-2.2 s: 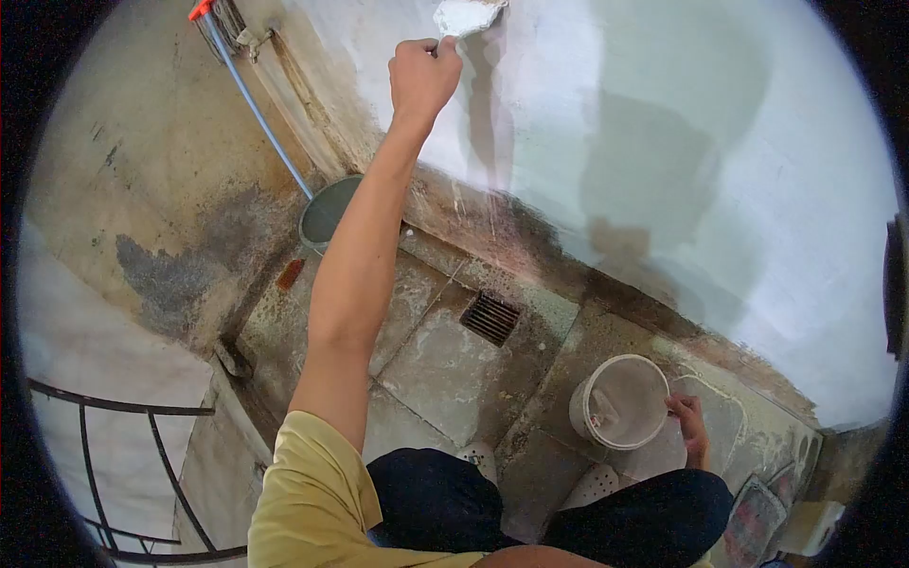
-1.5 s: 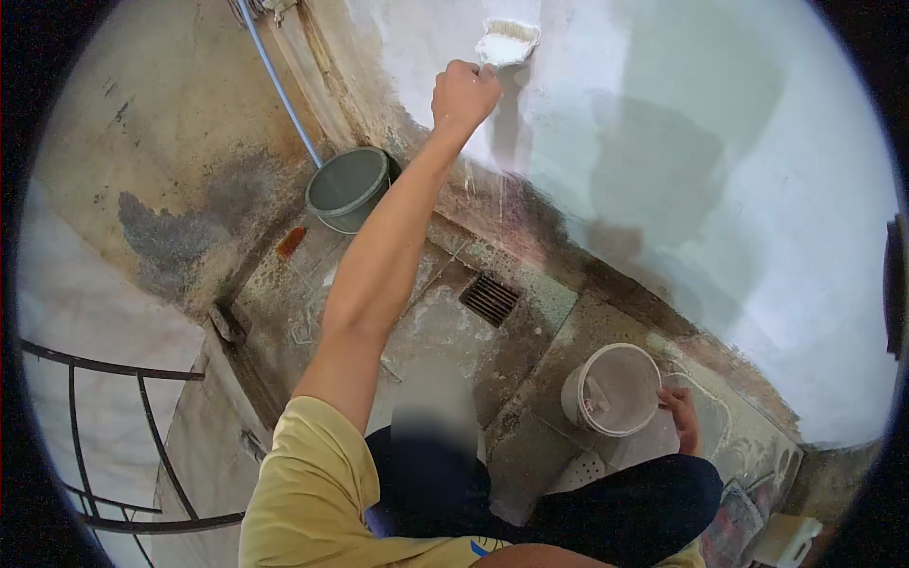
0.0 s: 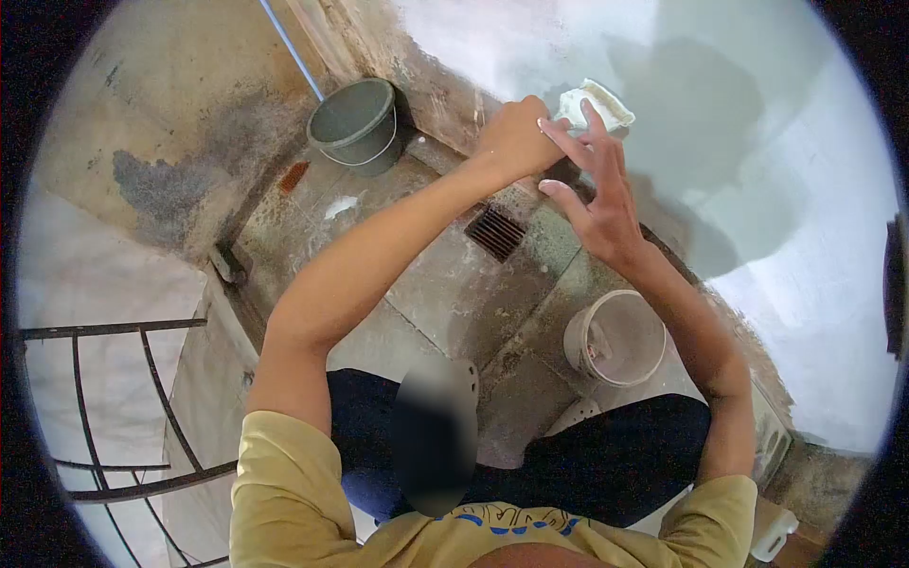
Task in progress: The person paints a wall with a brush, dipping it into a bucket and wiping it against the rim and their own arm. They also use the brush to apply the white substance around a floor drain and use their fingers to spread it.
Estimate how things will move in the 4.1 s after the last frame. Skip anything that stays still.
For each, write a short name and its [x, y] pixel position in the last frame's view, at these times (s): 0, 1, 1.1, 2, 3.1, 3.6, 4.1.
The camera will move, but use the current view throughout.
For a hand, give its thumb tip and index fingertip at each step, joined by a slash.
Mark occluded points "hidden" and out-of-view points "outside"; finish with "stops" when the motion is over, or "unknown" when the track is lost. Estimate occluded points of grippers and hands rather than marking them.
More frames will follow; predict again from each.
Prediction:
paint brush coated in white: [579, 111] [486, 217] [460, 236] [355, 283] [346, 271] [334, 202] [333, 197]
left hand: [570, 127]/[538, 123] [467, 227]/[456, 232] [444, 249]/[435, 257] [348, 299]/[351, 312] [336, 288]/[330, 299] [327, 215]/[322, 222] [325, 219]/[323, 221]
right hand: [549, 183]/[561, 113] [507, 144]/[499, 113] [471, 129]/[474, 100] [353, 110]/[349, 100] [356, 114]/[353, 113] [357, 107]/[356, 103] [359, 111]/[355, 105]

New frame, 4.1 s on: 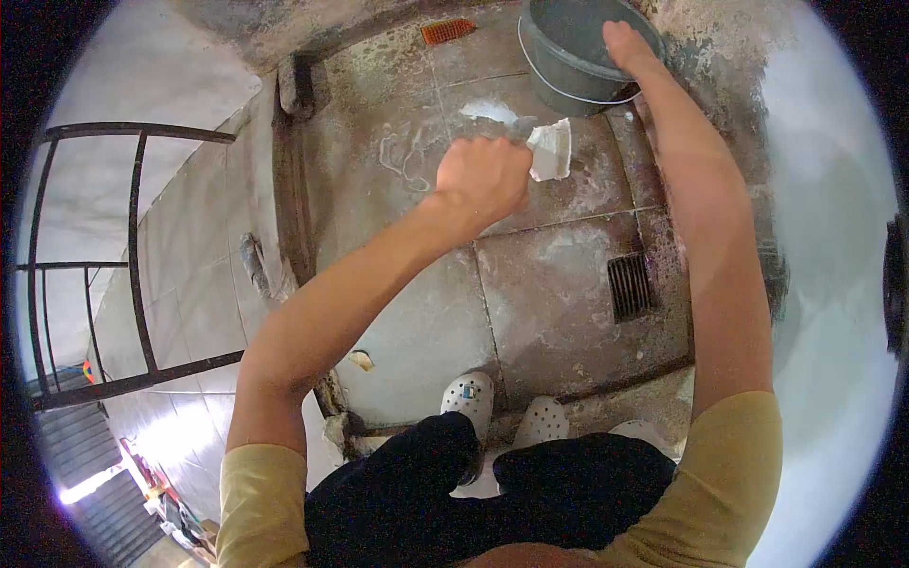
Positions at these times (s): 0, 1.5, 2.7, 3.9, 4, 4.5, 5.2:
paint brush coated in white: [544, 152] [528, 139] [549, 148] [568, 177] [579, 174] [581, 180] [548, 200]
left hand: [510, 175]/[501, 171] [500, 162]/[484, 153] [527, 162]/[513, 155] [547, 191]/[536, 177] [556, 191]/[544, 181] [550, 195]/[540, 185] [533, 194]/[535, 174]
right hand: [611, 38]/[610, 27] [616, 42]/[615, 37] [613, 38]/[620, 35] [555, 237]/[560, 216] [539, 243]/[550, 206] [536, 250]/[547, 232] [519, 151]/[542, 125]

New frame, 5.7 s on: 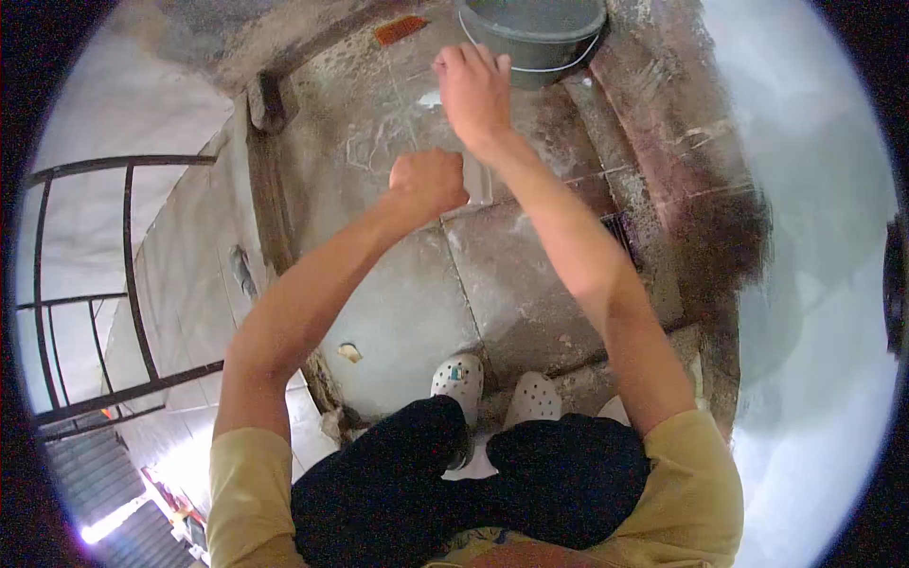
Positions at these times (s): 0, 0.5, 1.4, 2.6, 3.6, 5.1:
paint brush coated in white: [474, 180] [408, 197] [481, 257] hidden [574, 250] [652, 190]
left hand: [456, 186]/[445, 171] [390, 206]/[382, 198] [465, 265]/[455, 249] [531, 270]/[537, 251] [572, 235]/[568, 232] [621, 192]/[607, 212]
right hand: [442, 63]/[442, 55] [549, 17]/[549, 12] [586, 149]/[584, 138] [594, 194]/[589, 169] [382, 319]/[398, 305] [589, 248]/[608, 225]

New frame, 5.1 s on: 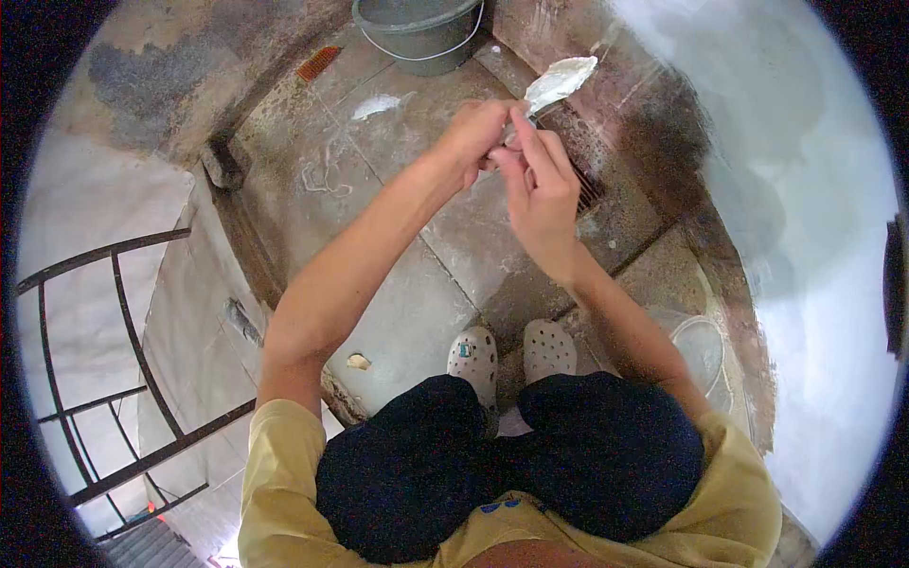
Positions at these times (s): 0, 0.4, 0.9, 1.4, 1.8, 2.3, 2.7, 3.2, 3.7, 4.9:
paint brush coated in white: [548, 88] [542, 84] [539, 93] [544, 117] [569, 125] [724, 233] [787, 269] hidden hidden hidden
left hand: [523, 101]/[518, 122] [521, 104]/[509, 119] [519, 117]/[495, 112] [513, 143]/[502, 133] [550, 145]/[550, 135] [695, 226]/[693, 217] [769, 258]/[769, 240] unknown
right hand: [506, 148]/[511, 121] [507, 159]/[518, 120] [505, 157]/[534, 143] [551, 89]/[580, 73] [557, 115]/[573, 88] [805, 353]/[813, 360] [738, 386]/[755, 379] [611, 246]/[611, 241] [666, 257]/[665, 242] [619, 235]/[618, 219]

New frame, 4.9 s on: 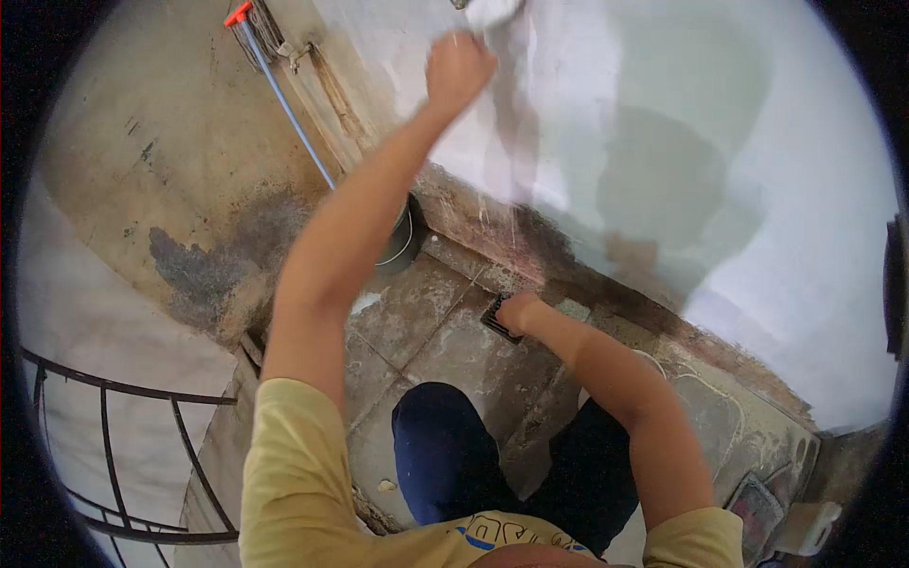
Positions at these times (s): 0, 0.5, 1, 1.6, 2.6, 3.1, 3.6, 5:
paint brush coated in white: [487, 14] [503, 119] [497, 133] [491, 146] [490, 252] [504, 87] hidden [523, 335]
left hand: [483, 43]/[467, 45] [483, 120]/[469, 113] unknown

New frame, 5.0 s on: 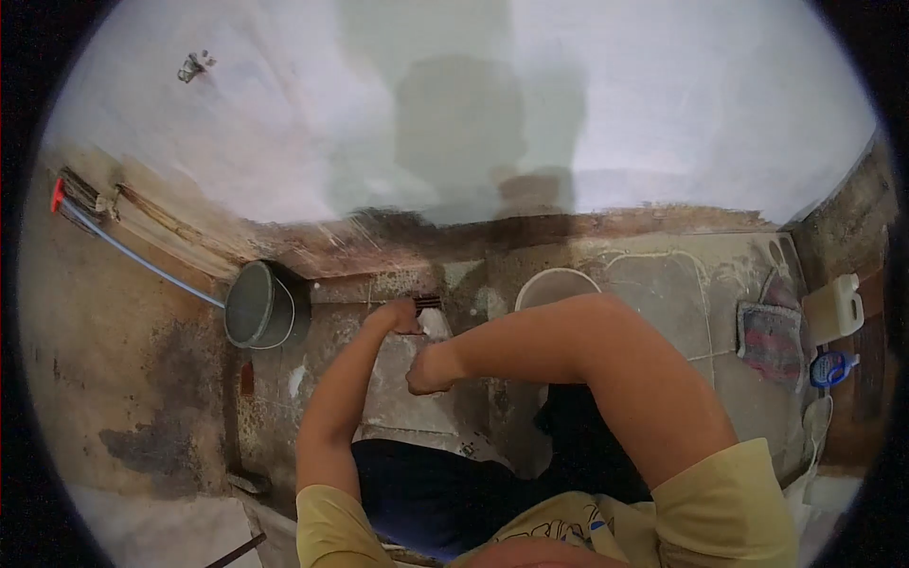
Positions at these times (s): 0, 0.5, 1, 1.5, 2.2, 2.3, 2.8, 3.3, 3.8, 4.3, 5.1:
paint brush coated in white: [430, 325] [458, 310] [489, 279] [514, 256] [503, 233] [514, 232] [554, 263] [577, 271] [571, 307] [571, 321] [552, 289]
left hand: [418, 333]/[401, 323] [448, 315]/[429, 314] [476, 287]/[456, 285] [498, 267]/[487, 268] [489, 249]/[476, 246] [497, 248]/[485, 245] [529, 272]/[524, 267] [559, 260]/[553, 260] [562, 298]/[557, 299] [566, 309]/[564, 308] [543, 286]/[544, 288]
right hand: [452, 380]/[436, 379] [443, 375]/[434, 375] [424, 381]/[414, 381] [453, 352]/[446, 351] [439, 379]/[436, 372] [453, 385]/[447, 382] [456, 434]/[452, 415] [444, 440]/[449, 421] [458, 441]/[464, 419] [469, 450]/[469, 420] [475, 484]/[446, 434]

